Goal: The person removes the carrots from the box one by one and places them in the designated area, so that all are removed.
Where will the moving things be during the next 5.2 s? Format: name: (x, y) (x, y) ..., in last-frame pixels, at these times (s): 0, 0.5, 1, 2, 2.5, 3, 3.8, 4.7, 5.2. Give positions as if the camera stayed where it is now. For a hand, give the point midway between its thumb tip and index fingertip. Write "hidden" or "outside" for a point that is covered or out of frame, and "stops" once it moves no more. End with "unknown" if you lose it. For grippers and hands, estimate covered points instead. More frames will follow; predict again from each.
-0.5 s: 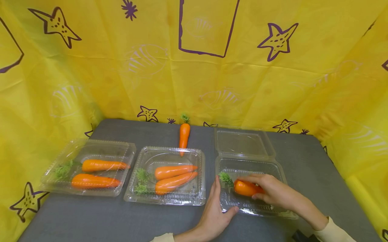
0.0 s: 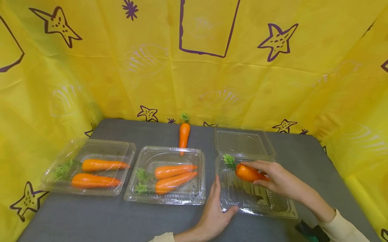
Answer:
orange toy carrot: (249, 174) (247, 158) (241, 149) (215, 129) (204, 130) (199, 128) (196, 134) stops
right hand: (247, 175) (245, 156) (239, 143) (217, 122) (204, 123) (199, 121) (195, 128) (197, 128) (199, 127)

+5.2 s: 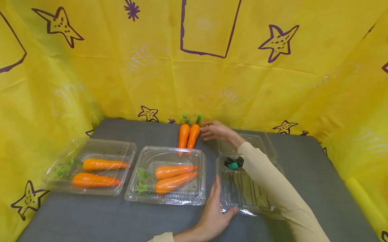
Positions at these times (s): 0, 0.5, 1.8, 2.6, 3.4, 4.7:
clear plastic clamshell box: (250, 173) (250, 173) (250, 173) (250, 174) (252, 174) (287, 178)
left hand: (226, 192) (226, 192) (227, 192) (226, 192) (229, 192) (272, 198)
right hand: (200, 127) (214, 126) (279, 164) (286, 197) (286, 204) (328, 209)

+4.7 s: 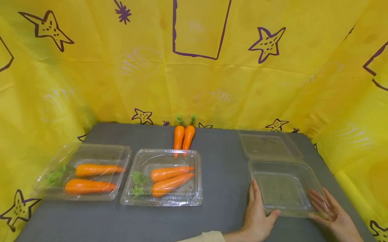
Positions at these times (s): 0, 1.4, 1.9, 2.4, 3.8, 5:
clear plastic clamshell box: (281, 175) (305, 178) stops
left hand: (267, 194) (303, 198) (305, 198) (302, 184) (267, 180) (180, 163)
right hand: (320, 202) (371, 205) (378, 215) (380, 204) (281, 173) (242, 172)

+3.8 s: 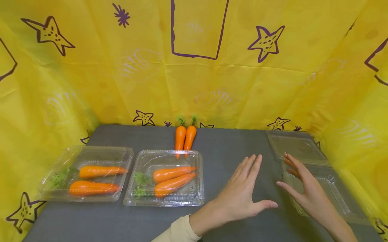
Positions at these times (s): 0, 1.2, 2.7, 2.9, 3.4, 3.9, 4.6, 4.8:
clear plastic clamshell box with two carrots: (166, 177) (166, 177) (169, 177) (170, 177) (178, 178) (191, 180) (210, 183) (215, 183)
left hand: (268, 180) (181, 164) (137, 181) (138, 184) (147, 189) (162, 192) (182, 194) (187, 193)
right hand: (282, 172) (243, 172) (195, 189) (196, 190) (203, 191) (215, 193) (235, 199) (239, 198)

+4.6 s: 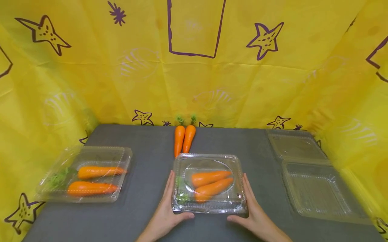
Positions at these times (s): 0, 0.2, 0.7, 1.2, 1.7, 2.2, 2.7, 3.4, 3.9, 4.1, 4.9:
clear plastic clamshell box with two carrots: (209, 183) (214, 183) (217, 183) (218, 182) (218, 183) (219, 183) (218, 182) (219, 182) stops
left hand: (181, 194) (186, 193) (189, 194) (190, 192) (191, 192) (192, 191) (187, 186) (187, 183) (186, 176) (185, 177) (186, 185)
right hand: (234, 199) (238, 198) (242, 198) (245, 196) (246, 197) (247, 195) (249, 193) (254, 192) (257, 189) (257, 186) (260, 176)

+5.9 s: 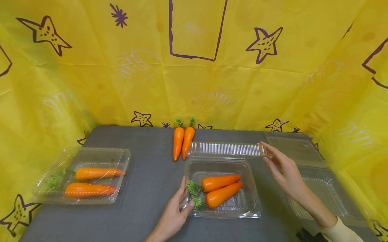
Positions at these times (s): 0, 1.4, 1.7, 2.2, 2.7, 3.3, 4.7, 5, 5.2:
clear plastic clamshell box with two carrots: (222, 179) (225, 171) (225, 170) (226, 170) (226, 174) (226, 177) stops
left hand: (188, 190) (193, 195) (193, 195) (195, 194) (197, 196) unknown
right hand: (262, 152) (255, 128) (253, 126) (251, 126) (247, 132) (244, 137) (252, 131) stops

